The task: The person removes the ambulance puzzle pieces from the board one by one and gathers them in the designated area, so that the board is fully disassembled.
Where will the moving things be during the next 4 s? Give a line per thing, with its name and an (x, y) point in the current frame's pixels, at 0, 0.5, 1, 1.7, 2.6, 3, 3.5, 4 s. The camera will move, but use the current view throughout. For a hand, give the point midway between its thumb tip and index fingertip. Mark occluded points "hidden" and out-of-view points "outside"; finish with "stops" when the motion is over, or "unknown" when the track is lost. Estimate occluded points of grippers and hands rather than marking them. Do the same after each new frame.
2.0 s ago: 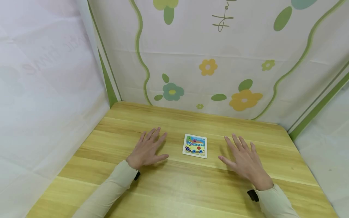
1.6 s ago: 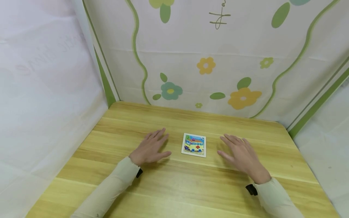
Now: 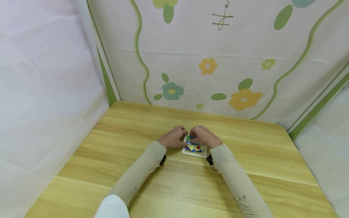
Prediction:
green tree corner puzzle piece: (189, 138) (189, 138) (190, 138) (189, 138) (189, 138) (189, 137) (197, 132) (217, 133)
right hand: (190, 141) (190, 141) (192, 139) (193, 140) (191, 139) (190, 137) (199, 131) (220, 132)

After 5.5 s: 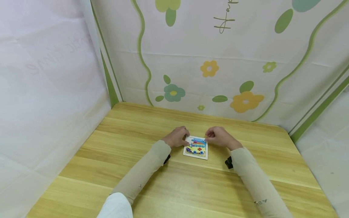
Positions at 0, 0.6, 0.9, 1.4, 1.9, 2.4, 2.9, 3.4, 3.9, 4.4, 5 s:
blue sky and red siren puzzle piece: (197, 141) (197, 141) (196, 141) (196, 140) (196, 140) (197, 138) (219, 137) (237, 139) stops
right hand: (206, 139) (198, 143) (198, 143) (198, 142) (199, 141) (201, 139) (223, 137) (241, 139) (239, 140) (235, 138) (210, 141)

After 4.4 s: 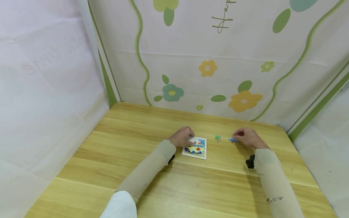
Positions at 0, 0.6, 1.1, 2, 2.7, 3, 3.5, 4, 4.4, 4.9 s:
blue sky corner puzzle piece: (202, 142) (202, 142) (202, 142) (203, 143) (203, 141) (208, 139) (234, 138) (250, 143) stops
right hand: (234, 138) (208, 141) (204, 144) (204, 144) (205, 139) (211, 137) (237, 137) (254, 141) stops

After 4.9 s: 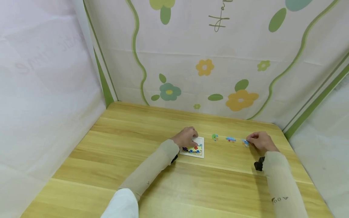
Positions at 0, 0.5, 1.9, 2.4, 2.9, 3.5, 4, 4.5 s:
ambulance windshield puzzle piece: hidden hidden (187, 144) (186, 144) (190, 141) (213, 140) (217, 146) (216, 146)
left hand: (199, 142) (196, 142) (187, 146) stops
right hand: (249, 140) (222, 136) (189, 147) (189, 143) (193, 141) (217, 139) (221, 144) (220, 144)

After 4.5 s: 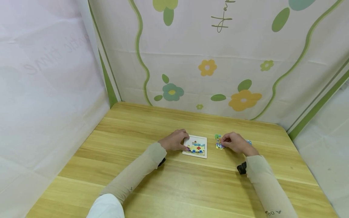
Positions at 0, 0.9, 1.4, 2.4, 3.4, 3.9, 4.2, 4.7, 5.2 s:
yellow ambulance side window puzzle piece: (195, 145) (195, 145) (195, 145) (196, 145) (196, 145) (195, 146) (197, 144) (218, 143) (235, 148)
right hand: (222, 145) (207, 142) (198, 144) (198, 144) (198, 144) (196, 142) (199, 141) (221, 139) (237, 144)

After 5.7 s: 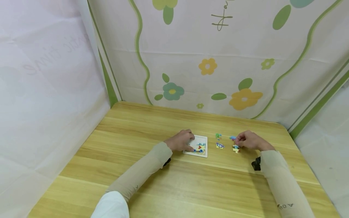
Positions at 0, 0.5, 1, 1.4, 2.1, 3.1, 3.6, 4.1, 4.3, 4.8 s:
ambulance rear window puzzle piece: (202, 146) (202, 146) (202, 146) (202, 146) (202, 146) (202, 145) (216, 143) (251, 145) (252, 149) (251, 151)
left hand: (195, 146) (195, 146) (195, 146) (195, 146) (202, 148) stops
right hand: (238, 145) (234, 144) (210, 144) (205, 148) (205, 149) (206, 144) (221, 142) (255, 145) (258, 148) (255, 150)

